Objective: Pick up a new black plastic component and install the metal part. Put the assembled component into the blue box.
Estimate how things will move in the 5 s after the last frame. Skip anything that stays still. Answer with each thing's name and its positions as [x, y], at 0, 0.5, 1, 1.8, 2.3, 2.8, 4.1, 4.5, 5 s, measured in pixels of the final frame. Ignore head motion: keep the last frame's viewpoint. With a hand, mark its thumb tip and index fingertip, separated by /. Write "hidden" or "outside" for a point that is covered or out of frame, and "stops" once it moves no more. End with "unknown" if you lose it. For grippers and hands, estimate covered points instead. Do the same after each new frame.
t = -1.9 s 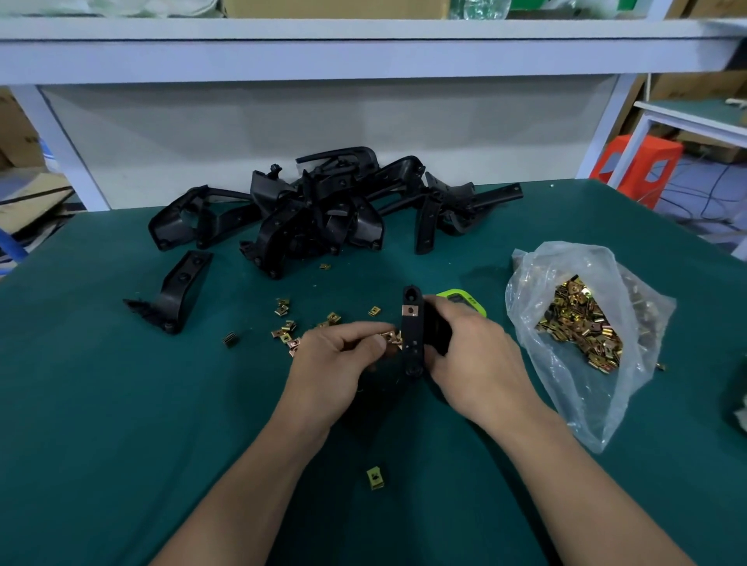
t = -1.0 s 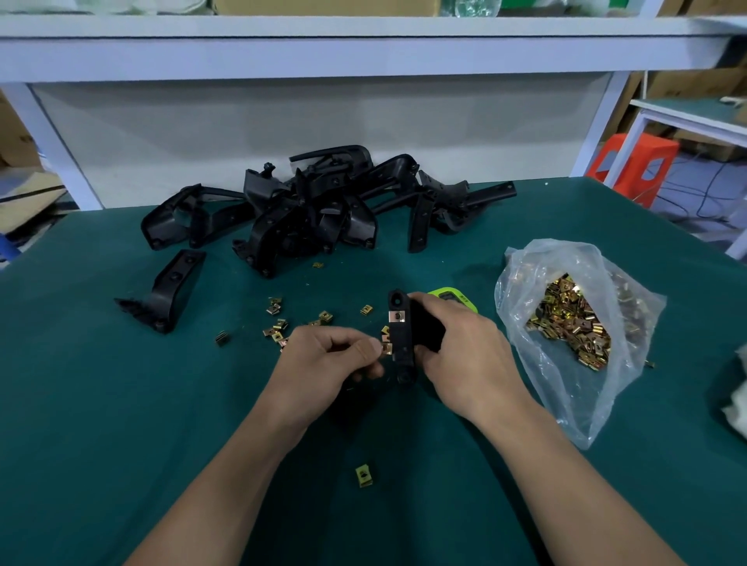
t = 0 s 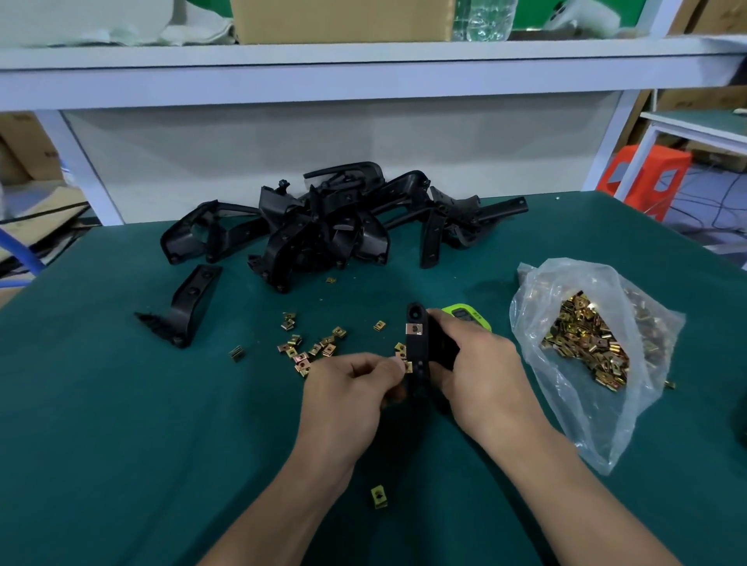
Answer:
black plastic bracket: [427, 344] [420, 341] [398, 344] [450, 363] outside hidden hidden hidden hidden
left hand: [397, 358]/[409, 379] [427, 361]/[407, 392] [393, 357]/[394, 352] [412, 321]/[407, 337] outside unknown
right hand: [425, 368]/[424, 308] [422, 360]/[422, 316] [409, 369]/[398, 339] [474, 432]/[454, 401] outside unknown

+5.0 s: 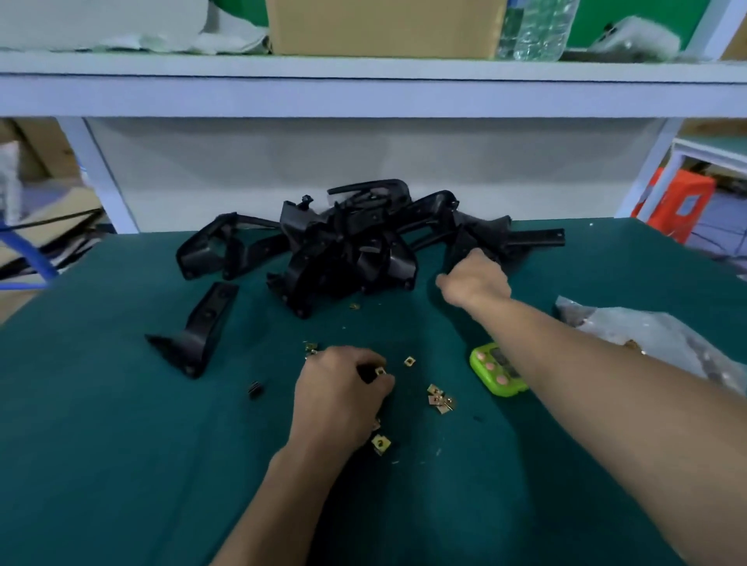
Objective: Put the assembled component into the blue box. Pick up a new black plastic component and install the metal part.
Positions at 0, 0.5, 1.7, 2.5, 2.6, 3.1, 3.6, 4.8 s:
black plastic bracket: [467, 243] [486, 234] [406, 362] [471, 365] [470, 365] [464, 364] [459, 365] [440, 375]
brass clip nut: hidden hidden hidden hidden hidden [422, 393] [412, 409] [399, 367]
left hand: [387, 371]/[384, 359] [386, 364]/[382, 348] [366, 330]/[378, 313] [444, 397]/[449, 373] [441, 401]/[447, 389] [411, 389]/[426, 378] [436, 419]/[443, 392] [394, 368]/[402, 361]
right hand: [439, 275]/[469, 262] [469, 265]/[488, 262] [462, 410]/[451, 347] [462, 389]/[486, 398] [469, 393]/[487, 395] [464, 395]/[476, 396] [458, 401]/[470, 408] [440, 400]/[448, 364]

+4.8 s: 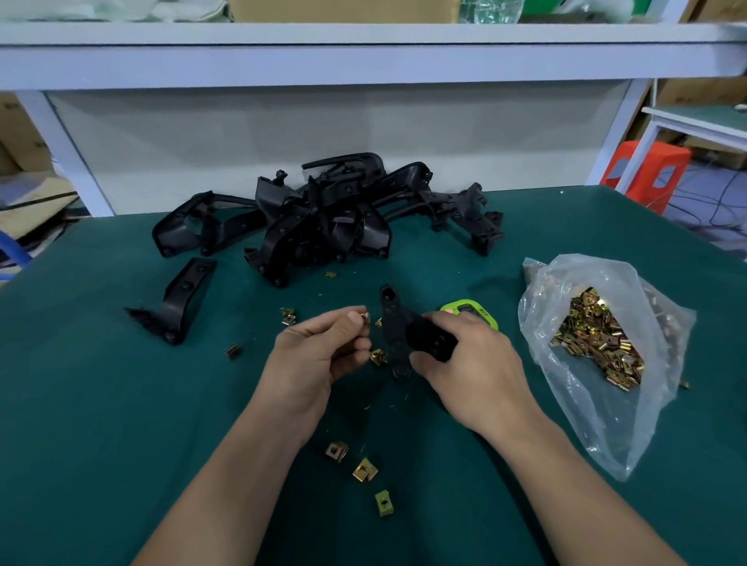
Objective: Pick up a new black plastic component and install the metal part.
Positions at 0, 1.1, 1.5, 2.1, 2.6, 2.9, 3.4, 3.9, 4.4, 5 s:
black plastic bracket: [411, 331] [404, 341] [403, 343] [427, 316] [425, 317] [424, 318] [422, 320] [404, 330] [398, 334] [392, 329]
brass clip nut: [365, 319] [368, 324] [373, 335] [413, 286] [411, 286] [410, 290] [406, 292] [381, 312] [375, 318] [367, 321]
brass clip nut: hidden hidden hidden hidden hidden hidden [367, 334] [361, 344] [370, 361] [355, 346]
left hand: [360, 319]/[369, 314] [359, 324]/[370, 319] [369, 339]/[363, 309] [359, 333]/[369, 306] [374, 334]/[393, 327] [360, 329]/[385, 324] [364, 332]/[378, 336] [364, 354]/[369, 336] [369, 368]/[383, 363] [404, 355]/[388, 330]
right hand: [409, 352]/[416, 319] [411, 358]/[414, 322] [416, 360]/[419, 334] [427, 335]/[441, 325] [425, 337]/[438, 329] [423, 338]/[436, 326] [422, 339]/[432, 324] [412, 349]/[419, 329] [403, 352]/[414, 328] [413, 348]/[422, 342]

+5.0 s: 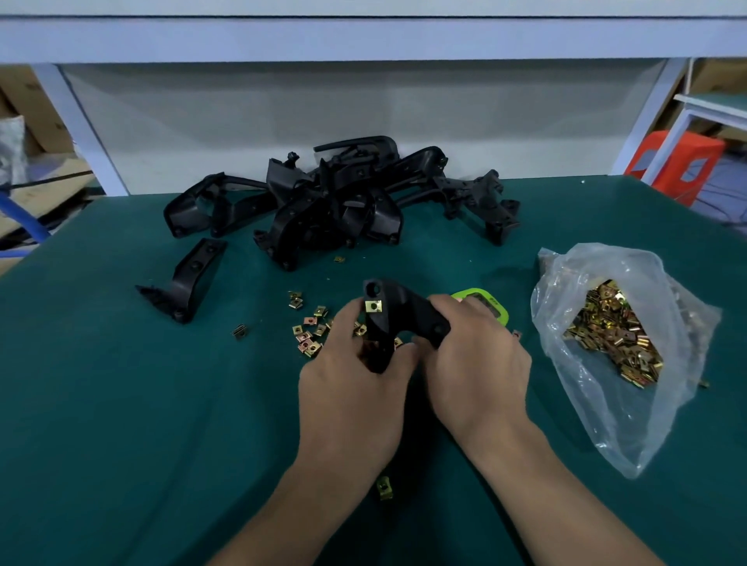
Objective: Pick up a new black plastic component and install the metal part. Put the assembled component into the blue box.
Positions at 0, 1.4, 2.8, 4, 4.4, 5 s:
black plastic bracket: [399, 315] [399, 334] hidden hidden hidden hidden
brass clip nut: [373, 306] [368, 319] outside hidden hidden hidden
left hand: [410, 341]/[395, 315] [364, 321]/[364, 358] unknown
right hand: [420, 336]/[429, 329] [407, 358]/[412, 334] unknown

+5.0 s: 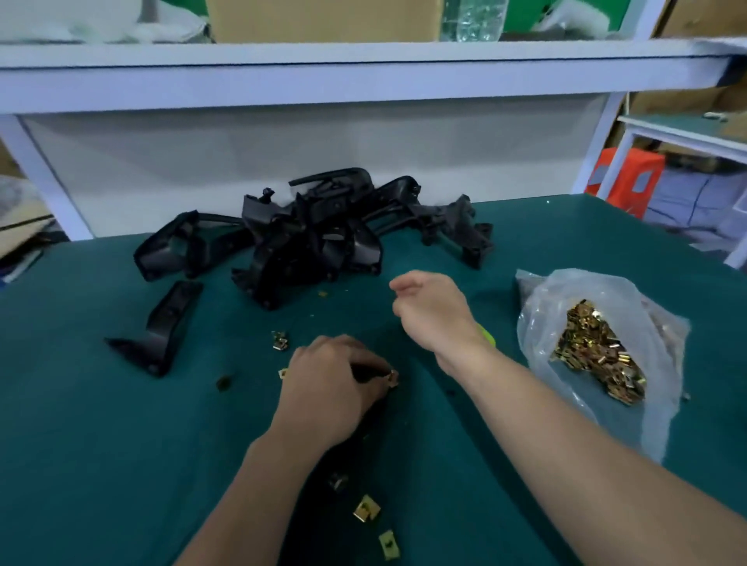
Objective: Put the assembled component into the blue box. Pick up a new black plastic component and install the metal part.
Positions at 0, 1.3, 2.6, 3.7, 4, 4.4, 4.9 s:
black plastic bracket: [363, 250] [375, 309] [414, 333] [408, 351] [407, 355] [401, 365] [393, 368]
left hand: [389, 377]/[393, 365] [368, 311]/[372, 318] [400, 433]/[395, 426] [359, 375]/[368, 366] [367, 373]/[370, 361] [365, 373]/[368, 360] [356, 367]/[364, 369]
right hand: [402, 307]/[385, 284] [416, 294]/[412, 268] [421, 370]/[432, 354] [438, 372]/[441, 357] [443, 375]/[444, 365] [451, 375]/[444, 364] [461, 382]/[446, 375]

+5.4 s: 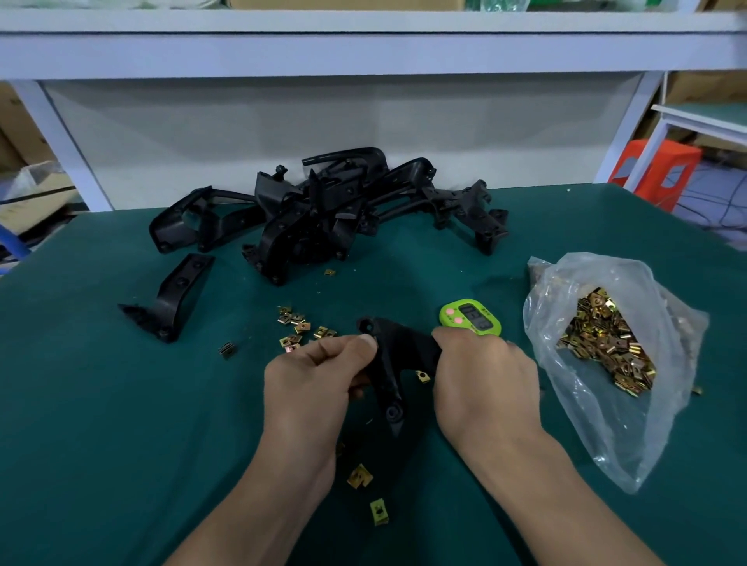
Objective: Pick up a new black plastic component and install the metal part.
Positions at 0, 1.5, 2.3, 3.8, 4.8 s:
black plastic bracket: [397, 356] [437, 311] [418, 332] [403, 346] [397, 335]
brass clip nut: hidden [434, 270] [398, 312] [380, 330] [372, 318]
brass clip nut: hidden [385, 355] [387, 355] [381, 378] [371, 358]
left hand: [370, 338]/[374, 355] [374, 349]/[394, 349] [380, 353]/[396, 358] [382, 391]/[390, 352] [385, 363]/[380, 383]
right hand: [462, 371]/[450, 364] [415, 340]/[433, 361] [431, 352]/[444, 351] [423, 362]/[435, 357] [409, 359]/[429, 354]

